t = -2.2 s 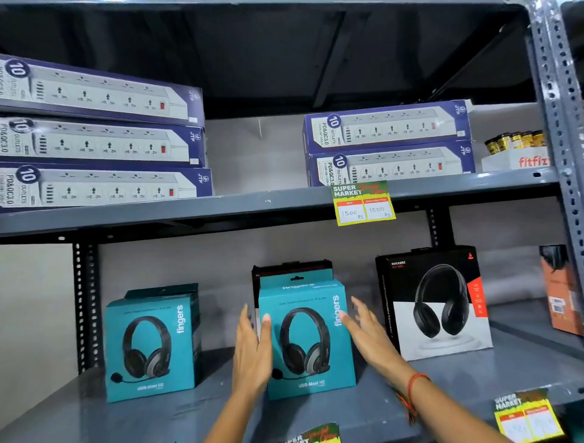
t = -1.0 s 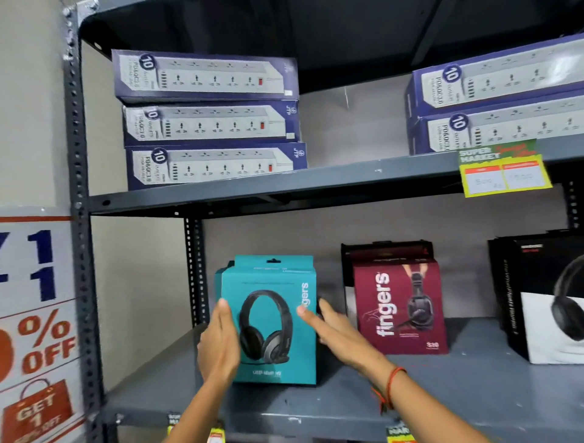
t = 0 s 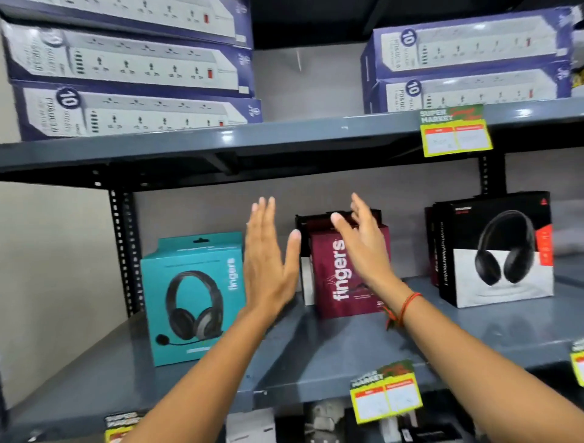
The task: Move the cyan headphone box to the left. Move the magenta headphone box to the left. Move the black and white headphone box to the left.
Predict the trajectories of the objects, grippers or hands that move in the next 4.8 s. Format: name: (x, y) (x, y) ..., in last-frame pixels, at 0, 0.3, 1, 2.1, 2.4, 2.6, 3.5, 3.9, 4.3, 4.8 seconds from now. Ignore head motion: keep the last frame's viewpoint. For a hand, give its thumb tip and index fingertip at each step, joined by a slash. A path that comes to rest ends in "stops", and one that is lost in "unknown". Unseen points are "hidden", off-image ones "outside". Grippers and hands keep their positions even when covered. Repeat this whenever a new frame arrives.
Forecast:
magenta Fingers headphone box: (347, 272) (347, 272) (354, 269) (245, 314) stops
black and white Rockerz headphone box: (500, 250) (500, 250) (500, 250) (500, 250) (500, 250) (500, 250) (512, 244) (466, 250) (381, 261) (363, 261)
left hand: (291, 231)/(266, 201) (326, 257)/(300, 249) (312, 241)/(317, 275) (288, 270)/(240, 239) (427, 218)/(394, 201) (458, 238)/(430, 238) (450, 227)/(442, 254) (402, 234)/(399, 263) (325, 246)/(312, 260) (307, 249)/(303, 269)
right hand: (331, 213)/(352, 194) (386, 250)/(403, 237) (396, 228)/(395, 266) (335, 260)/(346, 239) (483, 213)/(492, 196) (538, 227)/(542, 218) (557, 207)/(541, 241) (507, 216)/(482, 236) (420, 243)/(411, 252) (395, 245)/(390, 244)

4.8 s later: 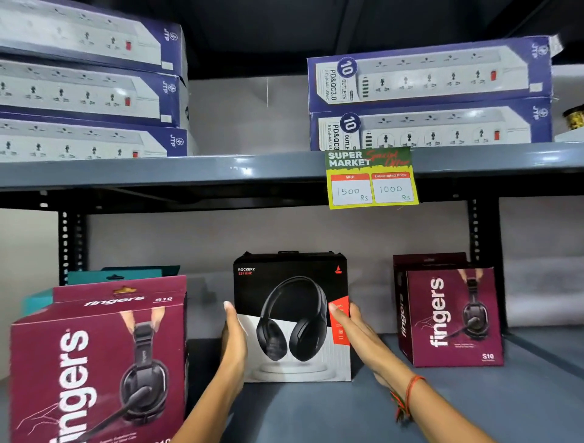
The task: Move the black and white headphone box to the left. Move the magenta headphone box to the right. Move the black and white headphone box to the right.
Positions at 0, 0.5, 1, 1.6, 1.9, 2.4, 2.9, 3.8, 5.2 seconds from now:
magenta Fingers headphone box: (98, 375) (98, 375) (98, 375) (194, 343) (284, 318) (499, 341) (482, 333) (482, 335) (491, 341)
left hand: (227, 298)/(238, 316) (228, 248)/(201, 221) outside (79, 298)/(129, 333) (215, 296)/(237, 294) (443, 319)/(424, 304) (461, 341)/(424, 304) (490, 380)/(435, 338) (269, 350)/(233, 312)
right hand: (331, 303)/(332, 300) (295, 264)/(325, 237) (160, 360)/(201, 336) (250, 296)/(257, 322) (350, 296)/(352, 300) (550, 309)/(525, 301) (507, 340)/(505, 310) (521, 369)/(487, 332) (326, 337)/(356, 303)

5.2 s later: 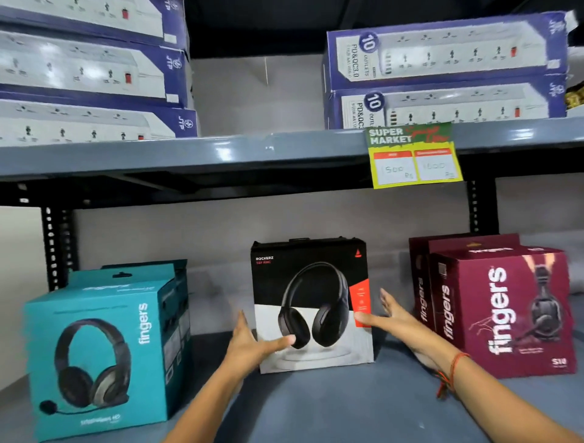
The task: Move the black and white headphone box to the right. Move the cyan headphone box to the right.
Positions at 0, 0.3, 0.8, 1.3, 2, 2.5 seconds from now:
cyan Fingers headphone box: (99, 358) (99, 358) (99, 358) (99, 358) (164, 343) (183, 339)
left hand: (296, 338)/(249, 303) (296, 343)/(278, 314) (295, 341)/(277, 320) (295, 333)/(270, 310) (90, 377)/(15, 329) (80, 399)/(99, 361)
right hand: (356, 321)/(372, 286) (341, 333)/(339, 303) (342, 331)/(342, 309) (343, 318)/(369, 284) (122, 378)/(172, 314) (108, 376)/(141, 341)

